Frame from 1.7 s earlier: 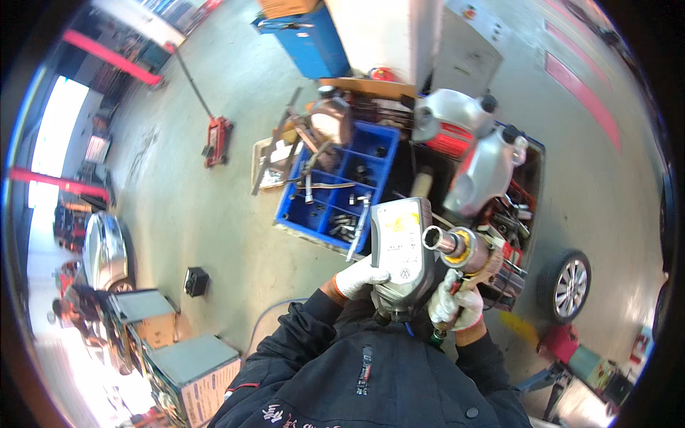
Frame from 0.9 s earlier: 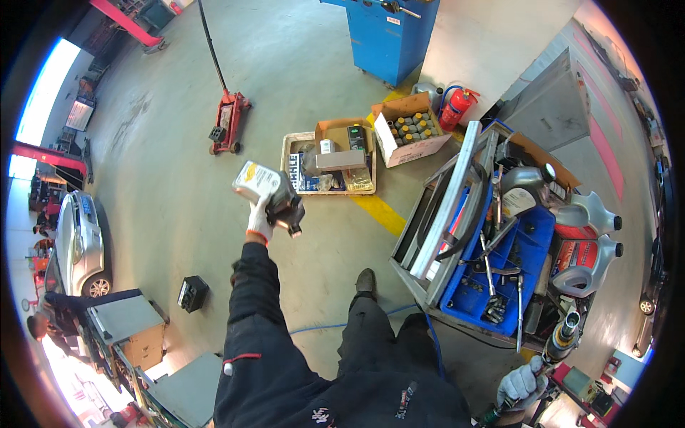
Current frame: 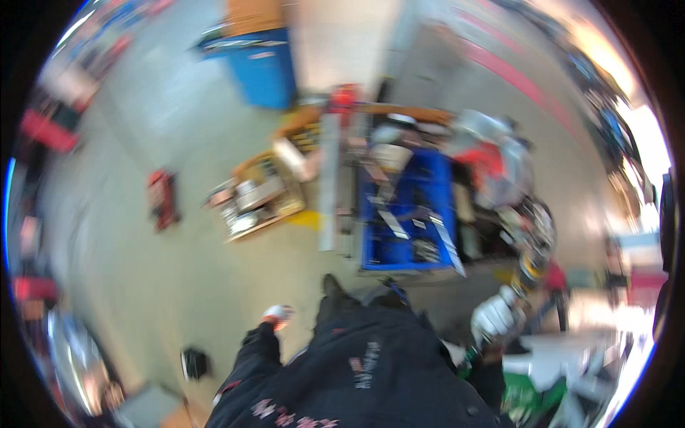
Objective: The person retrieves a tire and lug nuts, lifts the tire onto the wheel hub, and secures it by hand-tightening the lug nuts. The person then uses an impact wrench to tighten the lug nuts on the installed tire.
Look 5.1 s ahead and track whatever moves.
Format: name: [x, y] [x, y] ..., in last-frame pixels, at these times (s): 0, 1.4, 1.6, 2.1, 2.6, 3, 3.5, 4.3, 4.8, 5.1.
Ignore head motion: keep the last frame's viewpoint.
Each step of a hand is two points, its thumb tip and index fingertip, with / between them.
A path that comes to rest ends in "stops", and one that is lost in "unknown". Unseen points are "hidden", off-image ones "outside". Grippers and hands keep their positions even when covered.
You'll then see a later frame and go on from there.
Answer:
grey oil bottle with yellow-white label: hidden [386, 201] [227, 205] [209, 232] [229, 213] [229, 213] [229, 213] hidden hidden hidden
pneumatic impact wrench: [530, 270] [560, 280] [558, 269] [535, 259] [536, 267] [541, 277] [497, 343] [525, 306] [547, 290] [547, 285]
short chrome socket: hidden [566, 264] [567, 253] [536, 238] [540, 246] [530, 248] [452, 316] [514, 306] [533, 294] [530, 282]
left hand: [278, 304]/[287, 306] [446, 225]/[436, 194] [254, 234]/[251, 226] [202, 244]/[212, 247] [314, 308]/[316, 302] [348, 288]/[352, 292] [497, 329]/[504, 300] [519, 311]/[511, 301] [539, 301]/[533, 287] [542, 286]/[540, 270]
right hand: [524, 305]/[518, 303] [550, 303]/[546, 299] [548, 297]/[544, 296] [526, 294]/[519, 290] [524, 301]/[516, 299] [525, 314]/[517, 304] [473, 356]/[487, 334] [535, 315]/[525, 304] [557, 303]/[544, 287] [550, 302]/[541, 284]

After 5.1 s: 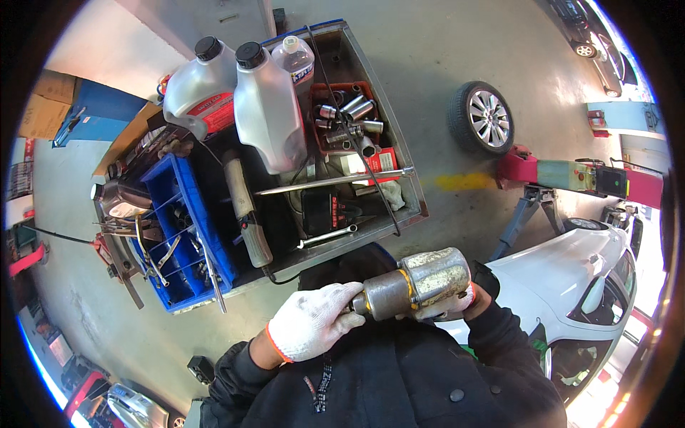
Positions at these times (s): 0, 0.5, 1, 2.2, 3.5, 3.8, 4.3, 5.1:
pneumatic impact wrench: [415, 285] [445, 223] [470, 181] [475, 207] [491, 243] [482, 212] [422, 187] [405, 186]
short chrome socket: [347, 306] [317, 225] [313, 141] [324, 132] hidden hidden hidden hidden
left hand: [361, 321]/[361, 286] [329, 231]/[330, 215] [324, 147]/[310, 135] [324, 139]/[319, 132] [328, 192]/[319, 174] [383, 272]/[388, 259] [336, 323]/[332, 316] [211, 325]/[207, 319]
right hand: [421, 319]/[401, 285] [443, 260]/[423, 232] [478, 211]/[456, 199] [481, 240]/[463, 218] [484, 271]/[476, 246] [479, 241]/[466, 225] [436, 208]/[433, 196] [418, 208]/[428, 184]

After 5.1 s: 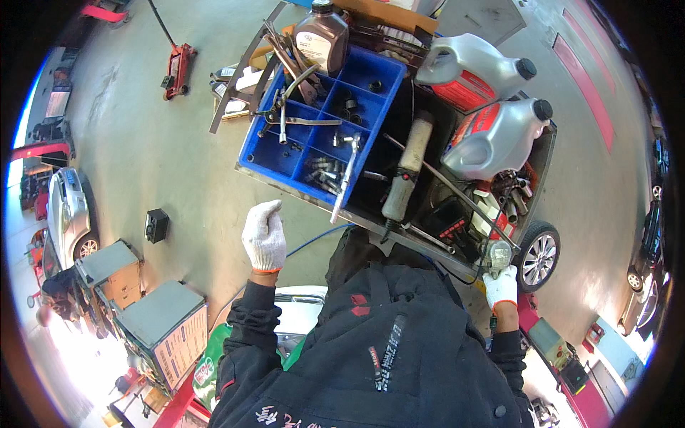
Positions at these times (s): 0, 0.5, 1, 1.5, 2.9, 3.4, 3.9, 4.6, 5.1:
pneumatic impact wrench: [498, 256] [485, 254] [485, 250] hidden hidden [482, 249] stops
handful of lug bolts: [325, 173] [325, 173] [332, 179] [321, 175] [358, 153] [395, 236] [400, 272] [416, 266] [429, 283]
left hand: [276, 214]/[280, 207] [296, 181]/[301, 170] [320, 164]/[318, 163] [298, 183]/[300, 171] [328, 166]/[328, 169] [335, 210]/[333, 203] [299, 195]/[308, 188] [337, 170]/[338, 171] [328, 174]/[328, 171]
right hand: [488, 275]/[503, 267] [482, 278]/[499, 263] [476, 283]/[494, 267] [439, 236]/[447, 209] [344, 167]/[345, 153] [426, 213]/[391, 215] [400, 248]/[389, 256] [419, 244]/[408, 243] [441, 257]/[431, 249]

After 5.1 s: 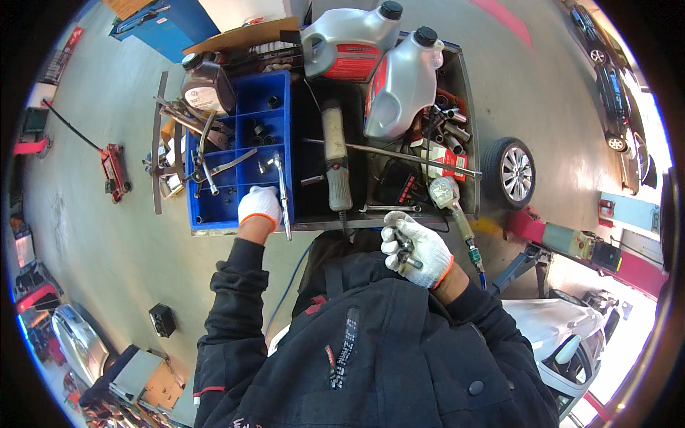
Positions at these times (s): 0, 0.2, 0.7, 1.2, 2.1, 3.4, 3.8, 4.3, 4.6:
handful of lug bolts: [405, 249] [413, 246] [425, 247] [426, 259] [466, 251] [488, 236] [484, 233] [490, 245] [491, 249]
corded handheld work light: [336, 157] [336, 157] [336, 157] [336, 147] [265, 151] [315, 122] stops
large silver jug with red label: [401, 86] [401, 86] [401, 86] [401, 86] [401, 86] [335, 91] [335, 94] [332, 90] [332, 90]
left hand: [272, 200]/[272, 198] [262, 209]/[258, 204] [414, 263]/[420, 249] [355, 199]/[332, 157] [271, 210]/[249, 169] [327, 141]/[318, 120] [331, 139]/[326, 125] [380, 159]/[387, 141] [446, 163]/[462, 149]
right hand: [403, 220]/[388, 218] [418, 220]/[407, 219] [428, 208]/[402, 218] [426, 240]/[416, 233] [456, 226]/[451, 225] [485, 216]/[482, 212] [478, 211]/[477, 208] [489, 226]/[487, 227] [489, 230]/[488, 232]

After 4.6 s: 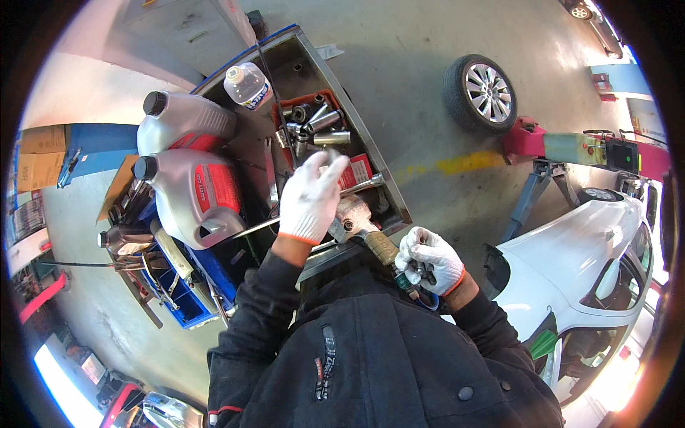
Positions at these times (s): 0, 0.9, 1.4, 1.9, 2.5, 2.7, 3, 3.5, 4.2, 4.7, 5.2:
handful of lug bolts: [422, 271] [430, 262] [435, 262] [450, 306] [503, 248] [503, 255] [504, 274] [539, 187] [572, 74] [546, 62] [481, 41]
deep chrome socket: [324, 121] [324, 121] [324, 102] [319, 103] [451, 215] [502, 266] hidden hidden hidden hidden hidden
left hand: [333, 187]/[342, 162] [284, 139]/[286, 136] [310, 104]/[317, 90] [301, 103]/[302, 94] [390, 219]/[421, 212] [454, 263]/[491, 264] [501, 276]/[509, 272] [521, 164]/[531, 171] [556, 74]/[562, 90] [549, 63]/[546, 64] [481, 46]/[482, 44]
right hand: [413, 248]/[414, 248] [425, 238]/[424, 237] [430, 235]/[428, 237] [460, 278]/[454, 279] [512, 225]/[500, 226] [509, 229]/[487, 230] [509, 261]/[483, 261] [552, 183]/[536, 167] [588, 76]/[587, 73] [568, 84]/[562, 80] [475, 88]/[471, 92]

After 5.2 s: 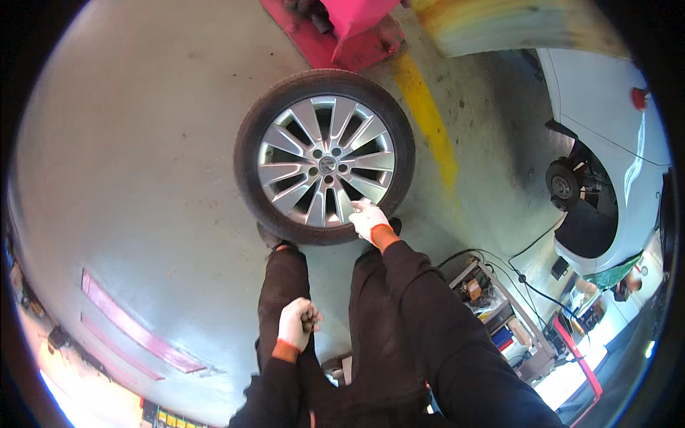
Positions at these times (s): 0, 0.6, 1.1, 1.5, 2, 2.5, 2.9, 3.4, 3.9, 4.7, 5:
handful of lug bolts: [309, 319] [296, 314] [314, 320] [296, 318] [380, 254] [477, 210] [567, 225] [621, 274] hidden hidden hidden
tire with silver alloy rim: [325, 159] [338, 178] [367, 231] [382, 242] [405, 238] [467, 211] [537, 224] [537, 221] [535, 219] [540, 222] [542, 223]
left hand: [308, 303]/[310, 312] [289, 295]/[290, 303] [308, 303]/[310, 312] [292, 296]/[295, 305] [395, 219]/[391, 239] [491, 177]/[489, 196] [576, 209]/[571, 218] [641, 210]/[624, 243] unknown
right hand: [352, 214]/[351, 203] [350, 220]/[353, 224] [382, 237]/[386, 237] [403, 299]/[414, 247] [414, 313]/[431, 281] [483, 259]/[470, 257] [531, 256]/[531, 262] [548, 246]/[547, 258] [541, 240]/[543, 255] [548, 243]/[545, 257] [549, 245]/[545, 258]

